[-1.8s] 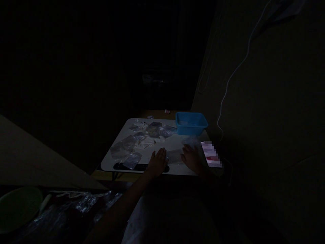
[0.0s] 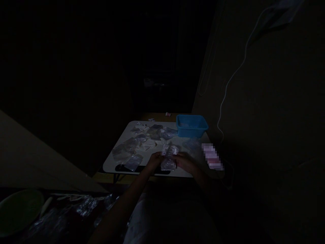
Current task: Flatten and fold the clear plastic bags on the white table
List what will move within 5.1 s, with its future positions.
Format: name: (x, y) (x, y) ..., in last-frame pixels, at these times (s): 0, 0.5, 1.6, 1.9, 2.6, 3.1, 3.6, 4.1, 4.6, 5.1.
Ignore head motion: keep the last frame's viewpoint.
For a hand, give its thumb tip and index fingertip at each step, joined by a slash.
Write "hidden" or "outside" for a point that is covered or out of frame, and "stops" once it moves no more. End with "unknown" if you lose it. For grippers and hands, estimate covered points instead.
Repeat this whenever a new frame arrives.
left hand: (168, 156)/(167, 157) (165, 156)/(167, 155) (168, 161)/(169, 153) (168, 161)/(168, 153) (168, 163)/(168, 153) (168, 164)/(170, 154) (170, 166)/(170, 156) stops
right hand: (172, 157)/(170, 156) (173, 158)/(172, 158) (177, 153)/(174, 149) (174, 156)/(170, 149) (166, 162)/(166, 153) (166, 162)/(166, 154) (167, 162)/(167, 153) (175, 157)/(175, 151) (178, 154)/(176, 156) (177, 159)/(176, 158)

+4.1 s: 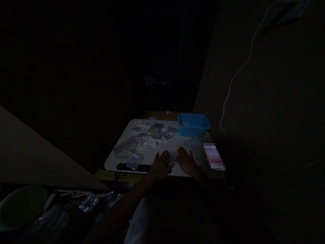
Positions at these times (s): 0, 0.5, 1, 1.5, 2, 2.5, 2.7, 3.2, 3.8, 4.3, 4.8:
small clear plastic bag: (173, 157) (174, 156) (173, 157) (174, 157) (174, 158) (172, 150) (171, 157) hidden hidden hidden hidden
left hand: (173, 164)/(170, 155) (172, 164)/(170, 154) (172, 165)/(173, 156) (172, 165)/(173, 156) (172, 165)/(174, 157) (162, 154)/(158, 145) (163, 154)/(164, 148) (168, 163)/(170, 154) stops
right hand: (177, 156)/(176, 150) (179, 154)/(177, 155) (178, 158)/(177, 157) (174, 153)/(172, 150) (173, 154)/(174, 153) (178, 151)/(176, 150) (178, 162)/(175, 154) (168, 165)/(169, 154) stops

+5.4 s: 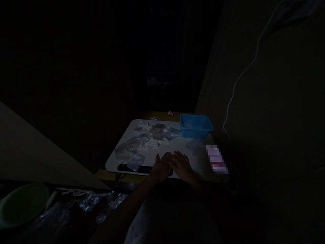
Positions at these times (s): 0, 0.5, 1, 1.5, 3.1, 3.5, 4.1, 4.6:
small clear plastic bag: (172, 160) (175, 160) (174, 156) (174, 146) (187, 123) stops
large clear plastic bag: (160, 131) (160, 131) (160, 131) (160, 131) (162, 133) (165, 134) (167, 135) (170, 154)
left hand: (172, 166)/(173, 156) (174, 165)/(173, 155) (170, 160)/(167, 149) (172, 143)/(172, 143) (161, 134)/(162, 135) (161, 130)/(163, 135) (155, 137)/(155, 139) (157, 151)/(156, 147)
right hand: (172, 162)/(171, 154) (172, 149)/(172, 147) (174, 152)/(174, 144) (176, 142)/(176, 139) (188, 114)/(187, 115) (170, 135)/(168, 134) (182, 140)/(182, 142) (184, 152)/(182, 148)

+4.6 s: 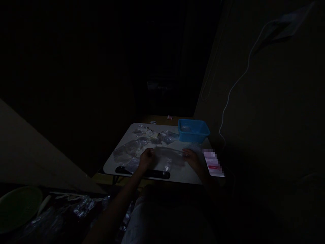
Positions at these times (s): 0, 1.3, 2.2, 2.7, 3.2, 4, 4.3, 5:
large clear plastic bag: (168, 158) (171, 163) (173, 156) (173, 160) (174, 164) (174, 168) (172, 165) (176, 164)
left hand: (156, 155)/(154, 151) (162, 156)/(160, 163) (160, 167)/(166, 167) (162, 164)/(162, 155) (167, 160)/(166, 154) (169, 164)/(170, 152) (156, 151)/(156, 148) (172, 167)/(169, 155)
right hand: (182, 156)/(180, 152) (180, 164)/(182, 168) (188, 164)/(182, 157) (184, 167)/(180, 161) (181, 164)/(179, 159) (180, 161)/(182, 151) (184, 162)/(187, 152) (186, 159)/(188, 150)

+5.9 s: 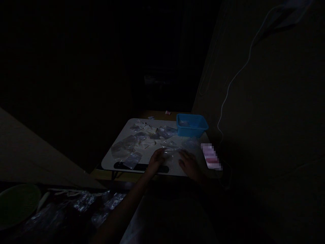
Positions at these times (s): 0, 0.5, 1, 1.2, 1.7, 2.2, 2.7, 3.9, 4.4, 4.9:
left hand: (165, 159)/(164, 150) (166, 152)/(164, 146) (163, 153)/(162, 151) (168, 155)/(167, 156) (170, 154)/(168, 154) unknown

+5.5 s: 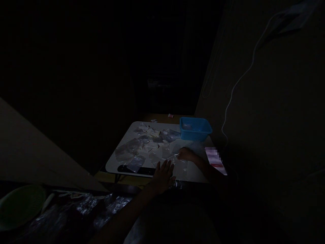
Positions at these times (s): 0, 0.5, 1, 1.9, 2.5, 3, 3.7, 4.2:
large clear plastic bag: (178, 163) (178, 163) (179, 161) (179, 163) (179, 164) (179, 162) (174, 159) (174, 158)
right hand: (178, 158)/(179, 159) (179, 152)/(180, 150) (183, 143)/(182, 140) (178, 159)/(175, 152) (171, 157)/(168, 151) (187, 163)/(181, 156) (188, 169)/(181, 163) (183, 175)/(177, 171)

